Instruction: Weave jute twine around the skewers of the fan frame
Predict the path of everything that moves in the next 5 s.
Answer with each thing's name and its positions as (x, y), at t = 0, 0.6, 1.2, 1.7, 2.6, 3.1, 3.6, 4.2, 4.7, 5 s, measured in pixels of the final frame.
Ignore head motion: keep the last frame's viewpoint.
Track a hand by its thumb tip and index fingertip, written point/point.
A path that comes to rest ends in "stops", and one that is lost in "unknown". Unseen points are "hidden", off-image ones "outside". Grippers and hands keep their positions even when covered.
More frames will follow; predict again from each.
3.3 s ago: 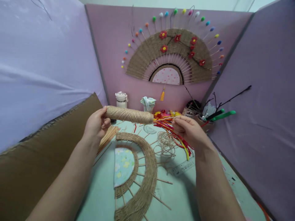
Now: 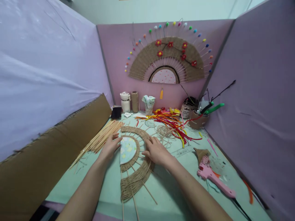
half-woven skewer fan frame: (137, 157) (132, 149) (122, 142) (117, 138) hidden hidden (119, 142) (128, 140) (134, 120) (137, 120)
loose length of jute twine: (162, 133) (162, 133) (158, 141) (162, 142) (159, 142) (187, 129) (173, 144) (175, 149) (176, 153) (179, 165)
right hand: (143, 151)/(144, 139) (149, 145)/(152, 134) (160, 136)/(158, 136) (186, 128)/(185, 129) (160, 132)/(157, 134) (193, 104)/(191, 107) (147, 143)/(142, 130) unknown

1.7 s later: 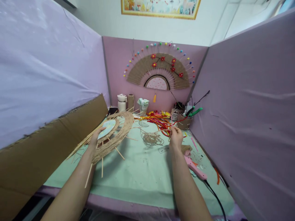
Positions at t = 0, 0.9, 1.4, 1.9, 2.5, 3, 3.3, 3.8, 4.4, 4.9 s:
half-woven skewer fan frame: (114, 133) hidden hidden (114, 135) (122, 135) (129, 117) (132, 118) (130, 122) (130, 121) (129, 119)
loose length of jute twine: (153, 138) (150, 137) (174, 128) (161, 135) (161, 138) (162, 141) (164, 150) (164, 148) (158, 150) (160, 152)
right hand: (173, 126)/(172, 127) (152, 129)/(149, 131) (179, 107)/(178, 110) (140, 134)/(137, 125) unknown

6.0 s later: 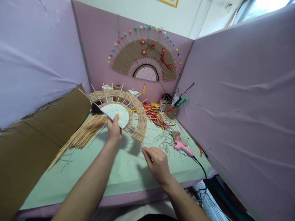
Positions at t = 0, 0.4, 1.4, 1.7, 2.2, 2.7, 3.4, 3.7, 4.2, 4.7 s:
half-woven skewer fan frame: (121, 109) (123, 111) (137, 117) (134, 116) (136, 121) (137, 120) (120, 122) (119, 123) (124, 127) (125, 128)
loose length of jute twine: (163, 141) (162, 139) (166, 138) (166, 137) (165, 135) (164, 132) (159, 125) (160, 124) (161, 122) (163, 123)
left hand: (118, 114)/(114, 110) (117, 115)/(116, 112) (128, 118)/(128, 115) (127, 117)/(126, 113) (127, 118)/(127, 114) (126, 115)/(128, 113) (109, 118)/(111, 114) (109, 119)/(111, 115) (114, 122)/(117, 119) (115, 122)/(119, 120)
right hand: (144, 152)/(141, 150) (154, 145)/(152, 147) (154, 142)/(155, 144) (153, 143)/(153, 147) (159, 144)/(158, 146) (150, 139)/(149, 142) (146, 134)/(145, 135) (151, 130)/(150, 131) (150, 130)/(149, 132) (148, 131)/(148, 134)

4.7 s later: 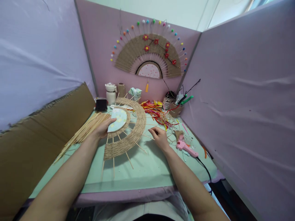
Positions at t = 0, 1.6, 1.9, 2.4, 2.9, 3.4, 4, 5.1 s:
half-woven skewer fan frame: (126, 126) (127, 133) (129, 134) (131, 137) (132, 138) (131, 146) (131, 143) (131, 153)
left hand: (117, 120)/(121, 117) (118, 124)/(121, 122) (120, 126)/(124, 123) (122, 125)/(127, 122) (126, 123)/(128, 122) (126, 129)/(129, 128) (122, 127)/(124, 123) (126, 134)/(129, 130)
right hand: (150, 129)/(150, 133) (164, 123)/(162, 125) (154, 128)/(154, 130) (157, 126)/(157, 129) (165, 123)/(163, 124) (172, 120)/(170, 120) (150, 117)/(149, 118) (163, 113)/(161, 112)

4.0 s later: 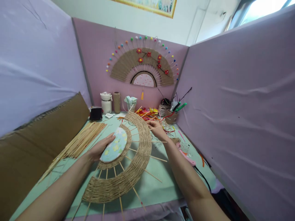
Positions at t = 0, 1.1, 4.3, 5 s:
half-woven skewer fan frame: (126, 155) (126, 166) (131, 166) (131, 165)
left hand: (117, 137)/(119, 134) (121, 145)/(124, 140) (158, 137)/(162, 131) (126, 143)/(123, 136)
right hand: (145, 126)/(145, 128) (158, 121)/(156, 121) unknown

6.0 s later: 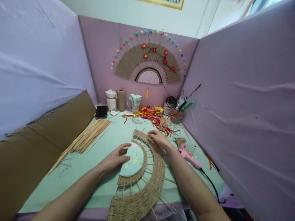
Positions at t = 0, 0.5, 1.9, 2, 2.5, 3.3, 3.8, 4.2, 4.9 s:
half-woven skewer fan frame: (143, 171) hidden (110, 106) (109, 106) (108, 105) (110, 108) (106, 107) (113, 111) (117, 113)
right hand: (148, 134)/(148, 134) (165, 120)/(166, 115) (153, 127)/(152, 119) (155, 126)/(153, 120) (154, 125)/(159, 118) (152, 128)/(149, 127) (155, 127)/(153, 129) (156, 130)/(156, 130) (149, 132)/(148, 121)

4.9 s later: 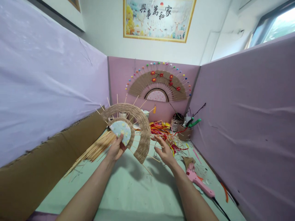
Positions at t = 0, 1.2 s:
half-woven skewer fan frame: (128, 126) (122, 123)
right hand: (155, 147)/(154, 136) (154, 147)/(151, 143)

